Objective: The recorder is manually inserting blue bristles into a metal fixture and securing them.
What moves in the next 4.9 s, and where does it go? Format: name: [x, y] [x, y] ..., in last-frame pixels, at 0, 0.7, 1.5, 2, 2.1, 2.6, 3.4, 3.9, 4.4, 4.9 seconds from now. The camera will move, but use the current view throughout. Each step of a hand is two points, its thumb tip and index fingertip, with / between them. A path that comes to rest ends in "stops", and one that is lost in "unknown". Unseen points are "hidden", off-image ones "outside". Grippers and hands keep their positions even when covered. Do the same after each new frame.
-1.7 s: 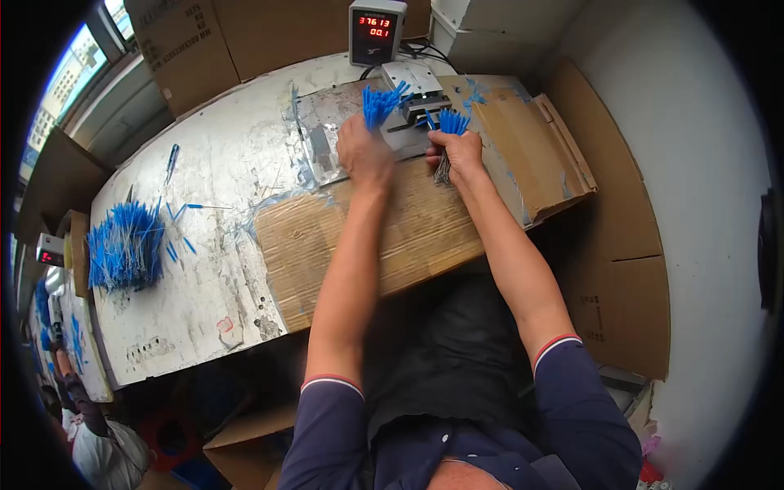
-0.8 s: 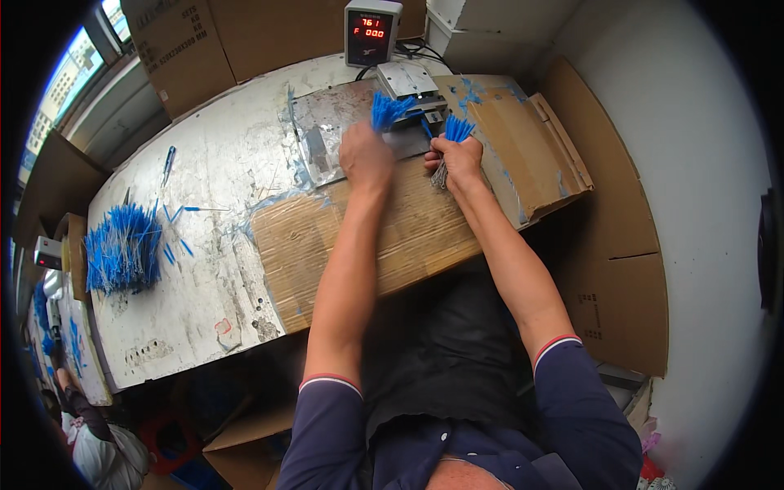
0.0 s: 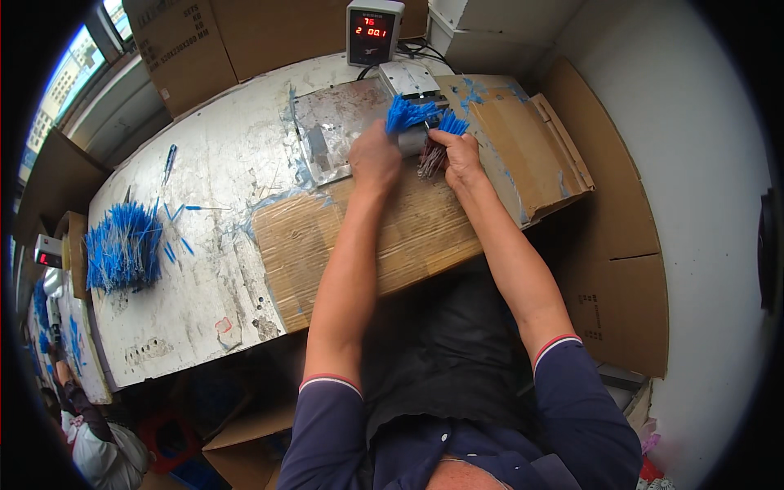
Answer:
large bundle of blue bristle brushes: [402, 118] [390, 109] [372, 105] [371, 105] [371, 105] [399, 115] [376, 117] [396, 133] [405, 142] [377, 115]
small bundle of blue bristle brushes: [447, 131] [446, 128] [443, 124] [440, 122] [440, 122] [467, 129] [469, 131] [469, 133] [465, 134] [449, 136]
left hand: [390, 134]/[387, 130] [384, 127]/[382, 129] [376, 122]/[374, 121] [375, 123]/[372, 123] [374, 121]/[368, 119] [389, 132]/[383, 132] [377, 134]/[372, 130] [398, 151]/[391, 149] [404, 156]/[398, 158] [392, 130]/[393, 132]
right hand: [430, 130]/[433, 130] [424, 133]/[431, 135] [431, 136]/[436, 140] [426, 132]/[432, 135] [426, 132]/[433, 136] [447, 127]/[450, 131] [456, 126]/[449, 138] [456, 128]/[454, 137] [448, 132]/[451, 139] [437, 140]/[434, 136]

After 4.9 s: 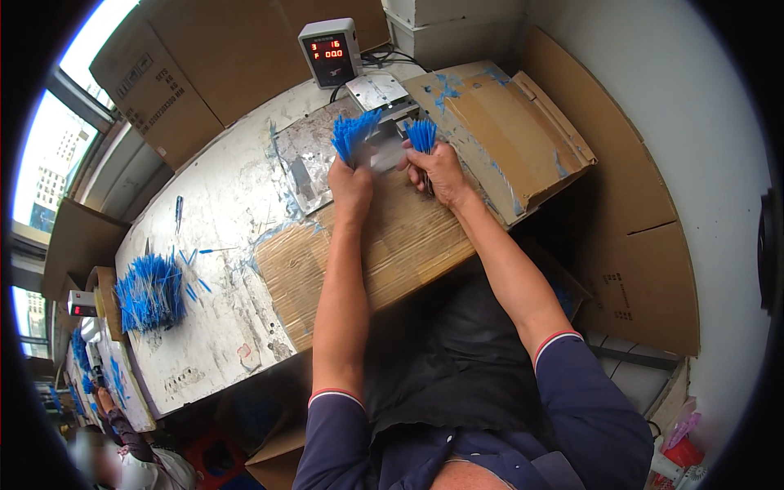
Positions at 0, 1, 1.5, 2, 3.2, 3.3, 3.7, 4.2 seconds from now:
large bundle of blue bristle brushes: [349, 136] [331, 137] [330, 138] [327, 139] [374, 133] [376, 132] [357, 129] [354, 130]
small bundle of blue bristle brushes: [423, 141] [416, 151] [403, 154] [419, 129] [426, 137] [424, 138] [427, 135] [425, 127]
left hand: [367, 147]/[369, 149] [362, 144]/[354, 143] [363, 145]/[355, 143] [349, 147]/[348, 148] [368, 153]/[364, 145] [367, 153]/[365, 145] [356, 151]/[352, 149] [351, 144]/[347, 142]
right hand: [411, 149]/[408, 144] [394, 168]/[398, 163] [387, 171]/[389, 164] [405, 148]/[410, 141] [411, 150]/[414, 140] [410, 152]/[414, 142] [414, 150]/[416, 145] [407, 138]/[415, 131]

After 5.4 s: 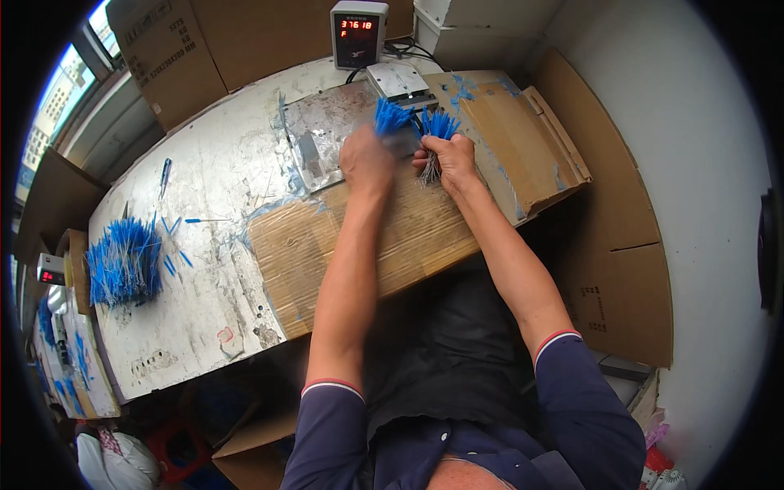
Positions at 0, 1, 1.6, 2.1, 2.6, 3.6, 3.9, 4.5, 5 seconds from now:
large bundle of blue bristle brushes: [388, 119] [372, 113] [385, 117] [391, 120] [371, 112] [395, 121] [372, 111] [338, 112] [349, 110]
left hand: [373, 142]/[372, 134] [368, 134]/[364, 132] [378, 135]/[371, 132] [377, 139]/[376, 133] [366, 130]/[361, 129] [380, 141]/[379, 130] [370, 131]/[365, 126] [353, 121]/[353, 124] [366, 122]/[367, 124]

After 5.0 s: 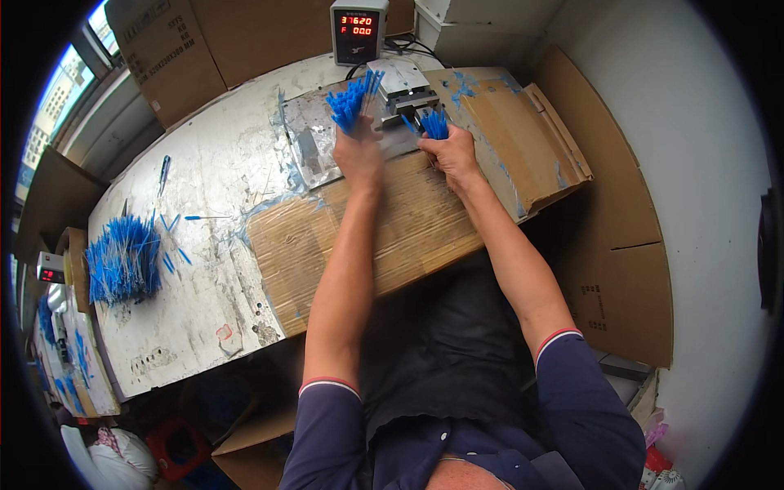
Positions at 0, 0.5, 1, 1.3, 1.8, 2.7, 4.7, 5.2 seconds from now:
large bundle of blue bristle brushes: [349, 107] [352, 106] [388, 111] [395, 114] [378, 108] [391, 111] stops
left hand: [366, 119]/[367, 121] [363, 119]/[356, 120] [381, 130]/[375, 126] [380, 134]/[380, 129] [369, 130]/[367, 128] [378, 132]/[375, 129] stops
right hand: [419, 143]/[424, 138] [420, 139]/[427, 133] [428, 135]/[433, 132] [422, 140]/[433, 138] [424, 131]/[433, 126] [423, 123]/[426, 121] [427, 127]/[428, 128] [421, 136]/[427, 136]

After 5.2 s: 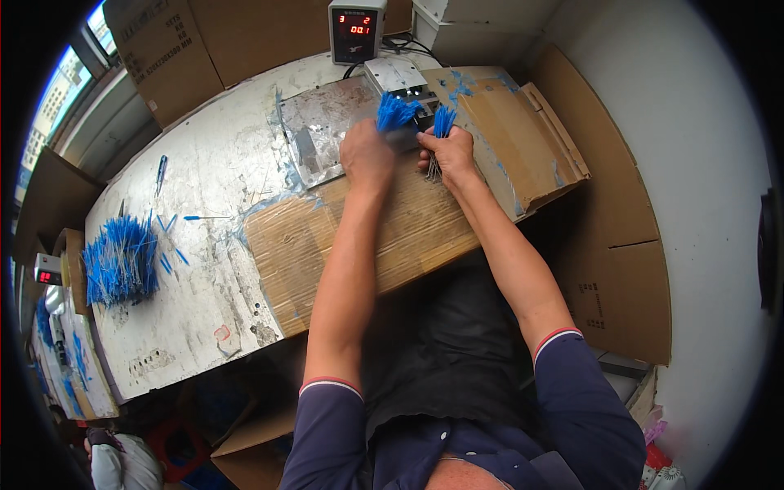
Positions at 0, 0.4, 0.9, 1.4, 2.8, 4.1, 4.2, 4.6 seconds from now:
large bundle of blue bristle brushes: [392, 114] [370, 107] [372, 107] [388, 111] [384, 109] [376, 107] [377, 107] [387, 110]
right hand: [419, 134]/[425, 135] [414, 128]/[421, 127] [414, 122]/[420, 121] [421, 130]/[425, 128] [414, 126]/[422, 124] [414, 129]/[424, 127] [414, 127]/[424, 126] [426, 113]/[427, 117]

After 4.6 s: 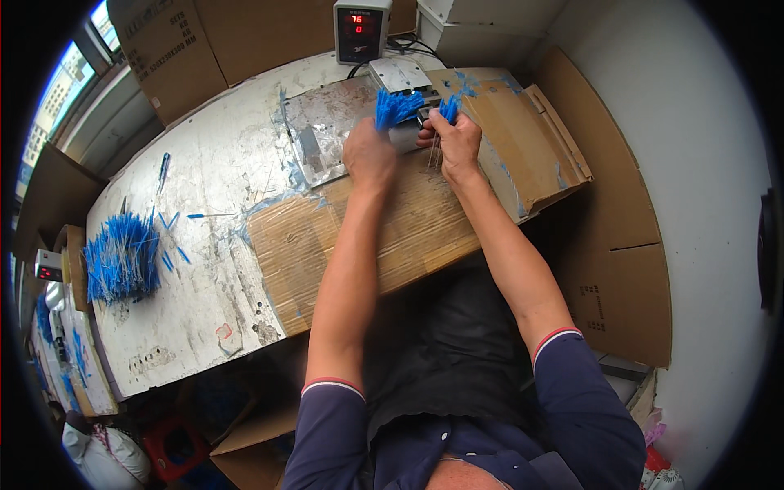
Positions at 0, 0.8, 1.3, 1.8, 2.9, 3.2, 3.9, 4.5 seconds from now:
large bundle of blue bristle brushes: [392, 110] [395, 113] [374, 105] [371, 105] [395, 112] [374, 106] [391, 109] [384, 107]
left hand: [380, 126]/[379, 129] [380, 132]/[379, 129] [379, 120]/[372, 122] [371, 120]/[366, 120] [376, 132]/[375, 127] [368, 126]/[365, 125] [382, 128]/[378, 125] [373, 130]/[370, 129]
right hand: [431, 114]/[431, 118] [427, 139]/[432, 137] [420, 134]/[425, 134] [418, 129]/[424, 128] [426, 135]/[430, 132] [423, 129]/[427, 127] [427, 131]/[428, 131] [429, 137]/[431, 135]

